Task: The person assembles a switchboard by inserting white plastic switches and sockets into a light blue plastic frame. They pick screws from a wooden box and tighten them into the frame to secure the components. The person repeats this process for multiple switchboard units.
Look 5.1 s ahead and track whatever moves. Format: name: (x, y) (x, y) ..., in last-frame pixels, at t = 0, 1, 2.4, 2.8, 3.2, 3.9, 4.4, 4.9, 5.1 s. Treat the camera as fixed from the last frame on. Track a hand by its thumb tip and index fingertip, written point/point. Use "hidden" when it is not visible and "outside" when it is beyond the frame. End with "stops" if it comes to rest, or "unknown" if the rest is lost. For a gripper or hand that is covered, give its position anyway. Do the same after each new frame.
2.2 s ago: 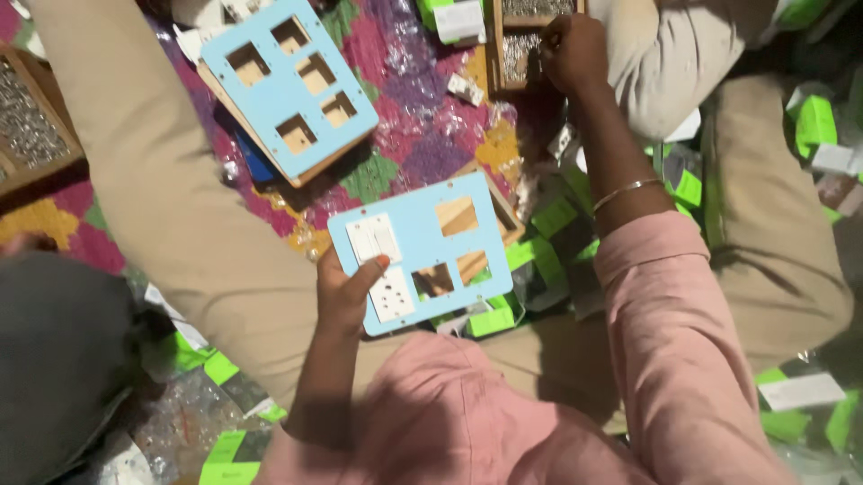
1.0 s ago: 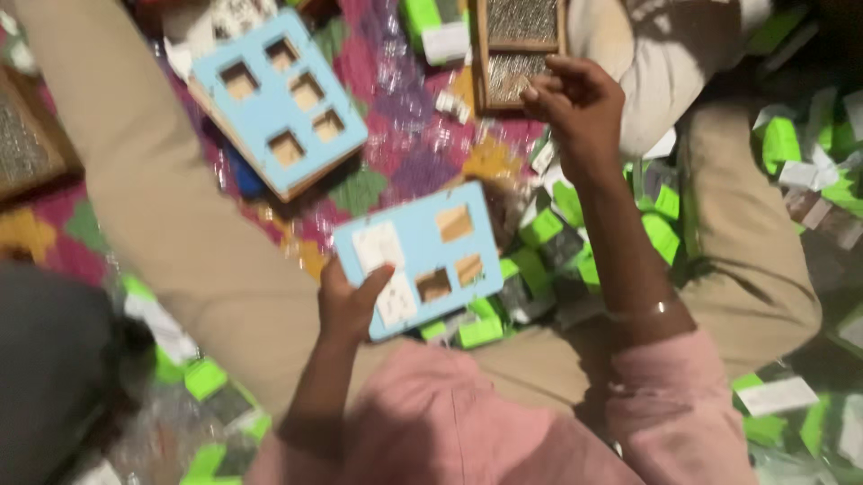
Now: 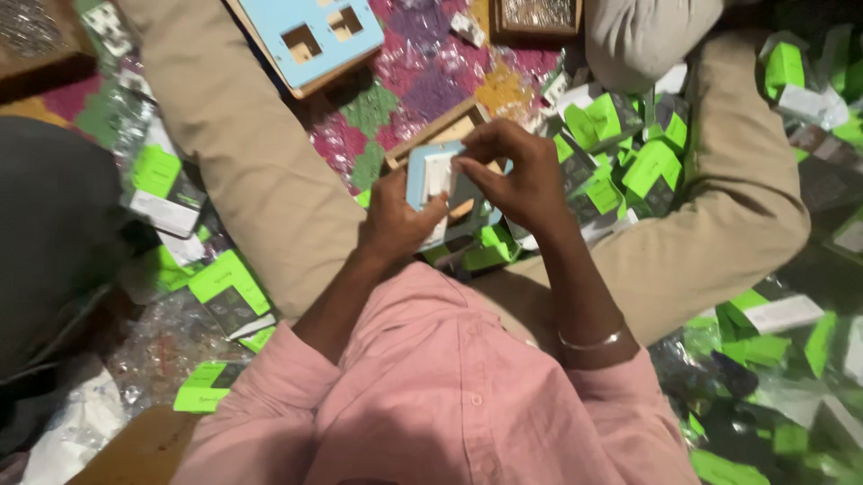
light blue switchboard plate with white switches and socket: (456, 193) (449, 178) (420, 191) (415, 194) (415, 191) (433, 166) (449, 168) (448, 168) (455, 173)
small metal screw: hidden hidden hidden hidden hidden (487, 111) (426, 173) (425, 169) (434, 177)
left hand: (443, 196)/(439, 170) (441, 176)/(437, 159) (386, 186)/(379, 160) (380, 194)/(374, 173) (383, 187)/(375, 171) (393, 174)/(383, 149) (419, 174)/(411, 147) (418, 171)/(412, 144) (425, 177)/(419, 148)
right hand: (459, 163)/(471, 142) (456, 152)/(458, 141) outside outside outside (496, 123)/(496, 112) (441, 187)/(431, 169) (439, 184)/(429, 168) (440, 185)/(442, 176)

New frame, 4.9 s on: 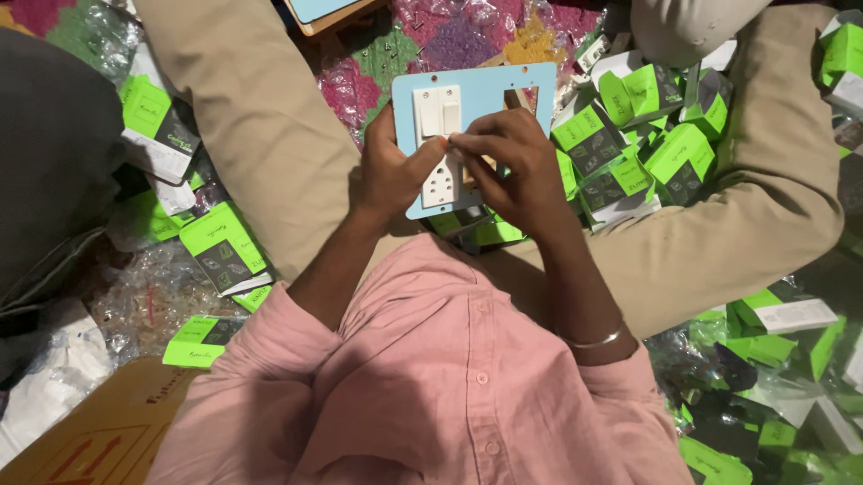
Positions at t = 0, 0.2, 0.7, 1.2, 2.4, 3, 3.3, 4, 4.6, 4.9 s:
light blue switchboard plate with white switches and socket: (473, 139) (480, 145) (478, 141) (472, 170) (469, 184) (467, 184) (465, 184) (468, 186) (466, 183) (468, 178)
left hand: (441, 139)/(436, 108) (448, 146)/(443, 113) (450, 147)/(447, 107) (453, 167)/(461, 125) (469, 166)/(448, 111) (459, 166)/(457, 139) (459, 167)/(458, 140) (462, 170)/(461, 142) (459, 163)/(461, 135) (459, 161)/(460, 127)
right hand: (464, 157)/(456, 138) (464, 157)/(467, 147) (458, 149)/(479, 119) (469, 182)/(482, 114) (466, 187)/(477, 124) (460, 185)/(471, 135) (458, 188)/(472, 139) (456, 189)/(478, 145) (468, 178)/(470, 127) (464, 176)/(468, 124)

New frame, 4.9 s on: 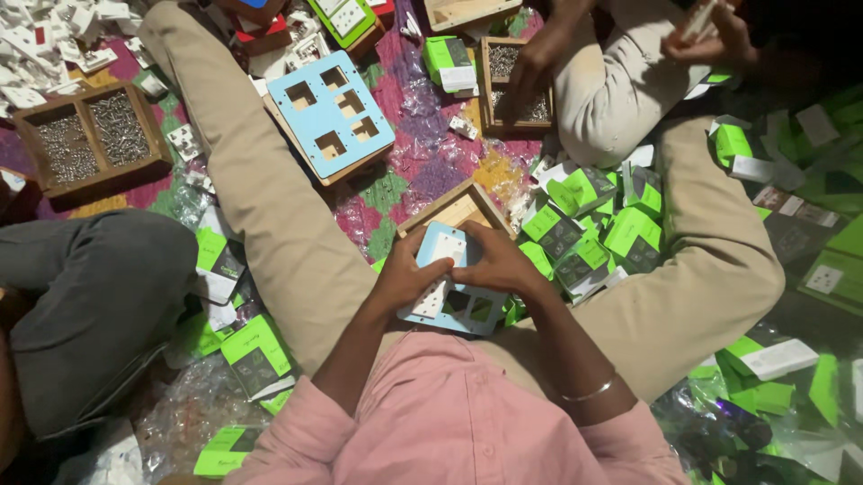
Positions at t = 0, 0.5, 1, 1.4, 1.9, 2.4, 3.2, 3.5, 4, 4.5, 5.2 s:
light blue switchboard plate with white switches and socket: (458, 278) (463, 253) (496, 266) (500, 272) (495, 225) (478, 209) (454, 201) (395, 178) (388, 180) (393, 189) (396, 193)
left hand: (449, 265)/(447, 239) (432, 234)/(432, 212) (408, 313)/(465, 256) (443, 270)/(473, 262) (446, 264)/(453, 234) (454, 263)/(466, 253) (421, 231)/(444, 229) (379, 212)/(401, 203) (370, 228)/(387, 216) (377, 230)/(391, 220) (380, 233)/(396, 226)
right hand: (454, 276)/(453, 236) (511, 215)/(507, 203) (550, 203)/(544, 215) (544, 205)/(537, 219) (569, 185)/(538, 217) (543, 182)/(532, 191) (514, 182)/(508, 189) (621, 172)/(584, 179) (514, 125)/(519, 120) (500, 121)/(506, 111) (505, 117)/(507, 110)

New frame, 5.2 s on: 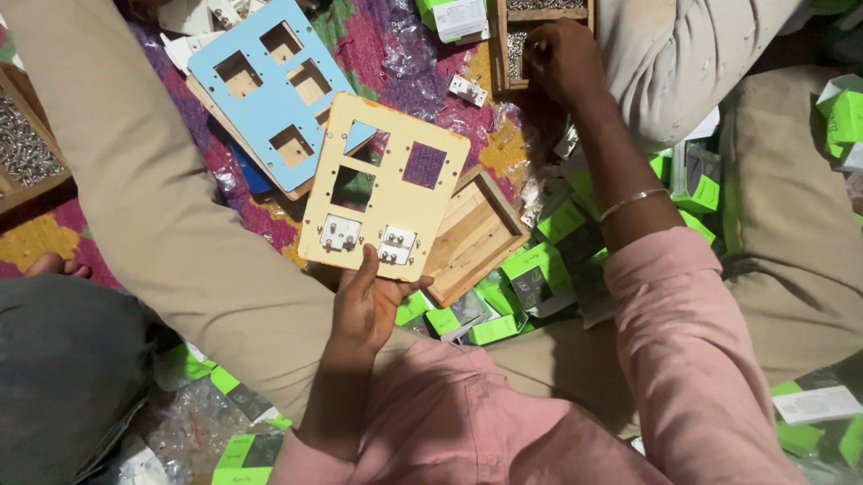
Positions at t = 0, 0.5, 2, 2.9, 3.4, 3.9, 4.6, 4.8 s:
light blue switchboard plate with white switches and socket: (384, 187) (387, 188) (419, 189) (429, 188) (423, 190) stops
left hand: (368, 247)/(387, 225) (370, 248)/(388, 225) (396, 245)/(415, 220) (405, 241)/(425, 214) stops
right hand: (525, 51)/(529, 40) (526, 49)/(527, 41) (454, 260)/(455, 249) (460, 253)/(457, 244) (452, 258)/(463, 246) (452, 264)/(467, 248) stops

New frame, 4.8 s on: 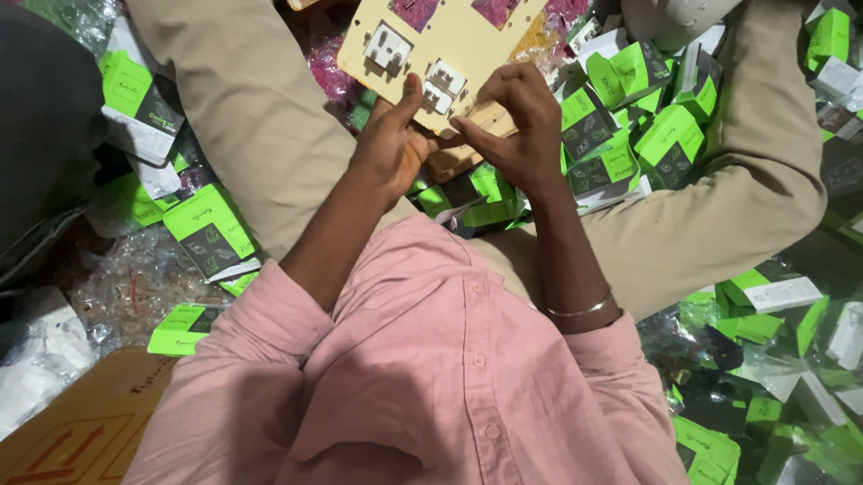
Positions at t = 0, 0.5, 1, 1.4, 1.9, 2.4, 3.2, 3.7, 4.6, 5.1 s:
light blue switchboard plate with white switches and socket: (440, 27) (446, 27) (441, 24) (435, 23) (437, 21) (415, 15) (399, 26) (421, 19) (459, 17) (463, 10)
left hand: (409, 77)/(437, 71) (412, 79)/(437, 71) (408, 78)/(430, 65) (403, 75)/(429, 65) (405, 75)/(429, 61) (393, 77)/(405, 57) (376, 87)/(388, 73) (395, 87)/(408, 73) (435, 76)/(446, 69) (438, 63)/(449, 67)
right hand: (456, 122)/(480, 91) (457, 123)/(489, 102) (455, 126)/(482, 111) (458, 136)/(472, 97) (462, 129)/(472, 94) (518, 43)/(527, 46) outside (518, 31)/(528, 23) (442, 72)/(452, 61) (442, 64)/(451, 52)

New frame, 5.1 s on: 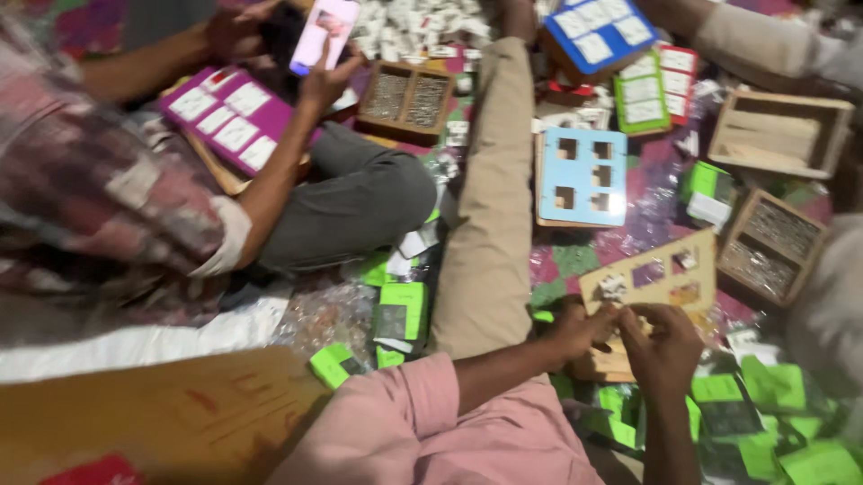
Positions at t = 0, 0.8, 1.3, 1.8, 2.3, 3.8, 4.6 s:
left hand: (615, 308)/(620, 314) (606, 309)/(608, 300) (595, 322)/(599, 319) (610, 323)/(615, 317) (608, 325)/(612, 321) (600, 317)/(601, 312) (602, 328)/(602, 327)
right hand: (624, 312)/(634, 307) (623, 312)/(633, 309) (626, 321)/(637, 316) (634, 321)/(647, 318) (631, 326)/(645, 322) (628, 322)/(640, 318) (641, 318)/(658, 313)

